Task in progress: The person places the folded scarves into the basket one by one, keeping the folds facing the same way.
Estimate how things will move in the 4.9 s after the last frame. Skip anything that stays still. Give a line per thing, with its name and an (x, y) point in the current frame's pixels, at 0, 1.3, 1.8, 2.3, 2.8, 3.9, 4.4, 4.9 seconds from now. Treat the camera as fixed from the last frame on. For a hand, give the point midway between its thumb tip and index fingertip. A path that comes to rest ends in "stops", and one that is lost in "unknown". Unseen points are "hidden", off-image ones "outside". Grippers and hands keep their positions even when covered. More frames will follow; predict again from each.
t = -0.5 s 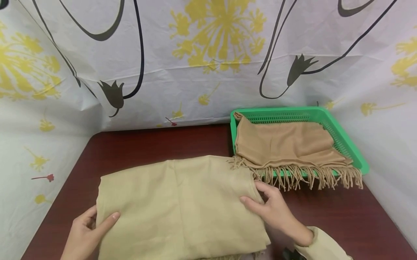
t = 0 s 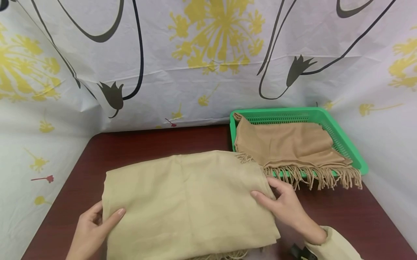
folded beige fringed scarf: (189, 204) (219, 188) (229, 180) (242, 171) (255, 163) (279, 152) (285, 148) (290, 143)
left hand: (127, 205) (155, 182) (166, 171) (177, 162) (190, 155) (218, 142) (224, 137) (234, 131)
right hand: (257, 188) (290, 174) (301, 167) (312, 160) (325, 154) (345, 141) (350, 131) (356, 123)

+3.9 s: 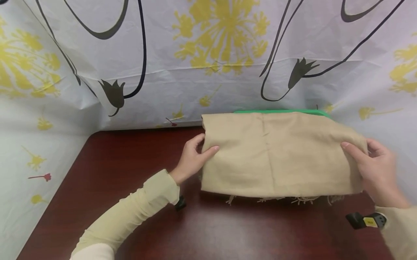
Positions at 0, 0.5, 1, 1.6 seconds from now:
folded beige fringed scarf: (281, 155) (288, 150) (293, 145) hidden
left hand: (221, 143) (227, 138) (236, 132) unknown
right hand: (347, 144) (353, 135) (358, 126) unknown

